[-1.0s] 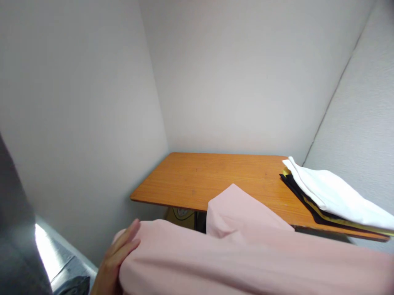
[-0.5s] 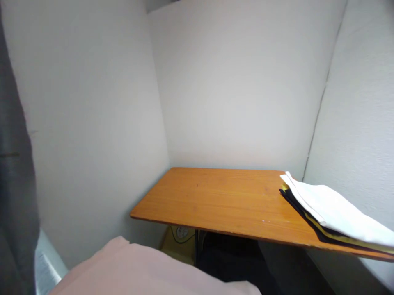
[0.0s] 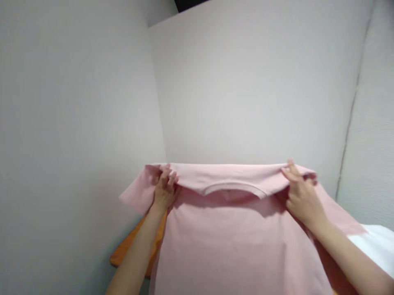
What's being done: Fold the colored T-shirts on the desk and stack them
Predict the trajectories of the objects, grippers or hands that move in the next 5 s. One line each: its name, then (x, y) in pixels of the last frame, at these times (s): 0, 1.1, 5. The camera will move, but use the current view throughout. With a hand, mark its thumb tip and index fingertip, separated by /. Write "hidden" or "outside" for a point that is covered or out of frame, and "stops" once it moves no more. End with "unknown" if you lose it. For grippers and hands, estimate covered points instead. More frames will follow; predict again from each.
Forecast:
pink T-shirt: (237, 238) (235, 229) (217, 237)
left hand: (178, 185)/(176, 176) (191, 200)/(188, 195) unknown

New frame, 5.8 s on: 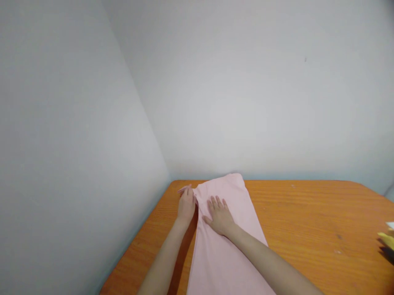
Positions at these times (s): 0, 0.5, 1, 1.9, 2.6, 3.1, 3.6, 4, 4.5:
pink T-shirt: (227, 244) (226, 248) (233, 288) (233, 292) (231, 294) outside outside (241, 284) outside
left hand: (194, 199)/(197, 192) (216, 223)/(219, 207) (205, 227)/(207, 211) outside outside outside outside (200, 249)/(195, 249) (277, 230)/(260, 215)
right hand: (204, 219)/(209, 203) outside/(234, 254) outside/(261, 290) (203, 222)/(203, 208) outside outside outside outside outside

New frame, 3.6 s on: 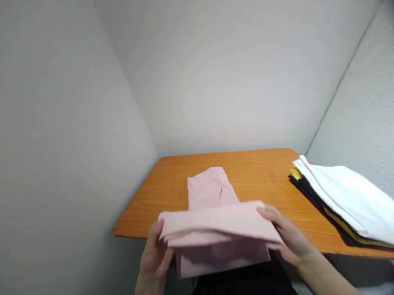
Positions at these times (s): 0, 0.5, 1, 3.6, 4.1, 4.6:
pink T-shirt: (217, 223) (213, 204) (241, 194) (153, 179) stops
black T-shirt with white logo: (332, 221) (332, 221) (332, 221) (162, 152) (160, 141) (223, 194)
left hand: (161, 218)/(174, 216) (188, 189)/(184, 192) (234, 164)/(226, 162) unknown
right hand: (255, 207)/(243, 212) (240, 200)/(247, 207) (282, 189)/(288, 191) (172, 161)/(174, 162) (158, 132)/(161, 135) (260, 151)/(262, 153)

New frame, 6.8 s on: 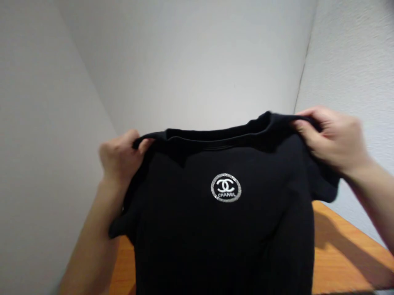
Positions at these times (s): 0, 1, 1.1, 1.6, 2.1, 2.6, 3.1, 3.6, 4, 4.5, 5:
black T-shirt with white logo: (225, 217) (239, 232) (239, 235) (237, 237) (233, 236) (226, 234) (217, 241) (224, 234) (220, 227) (226, 224) (227, 221)
left hand: (142, 138)/(138, 144) (196, 188)/(194, 181) (201, 187)/(201, 178) (353, 288)/outside unknown
right hand: (297, 128)/(289, 123) (241, 185)/(241, 176) (243, 181)/(243, 173) (264, 175)/(266, 175) unknown

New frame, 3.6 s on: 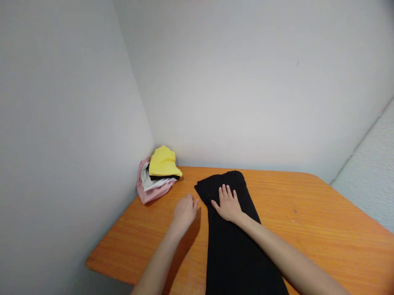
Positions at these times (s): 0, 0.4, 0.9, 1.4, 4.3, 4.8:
black T-shirt with white logo: (237, 242) (233, 232) (241, 233) (243, 230) (344, 231) (344, 231)
left hand: (197, 202)/(194, 204) (203, 184)/(198, 183) (220, 177)/(217, 176) (230, 197)/(230, 187) (212, 195)/(211, 185) (176, 166)/(178, 166)
right hand: (213, 200)/(221, 188) (212, 201)/(220, 188) (208, 216)/(215, 202) (200, 259)/(207, 226) unknown

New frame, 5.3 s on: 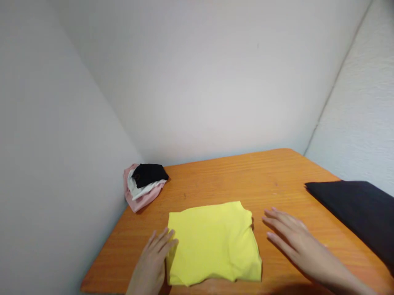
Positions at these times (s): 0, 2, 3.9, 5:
yellow T-shirt: (212, 244) (234, 230) (247, 224) (227, 241)
left hand: (163, 258)/(182, 244) (151, 159)/(151, 148) unknown
right hand: (272, 239)/(265, 224) (287, 121)/(288, 111) (278, 160)/(280, 161) (201, 153)/(205, 154)

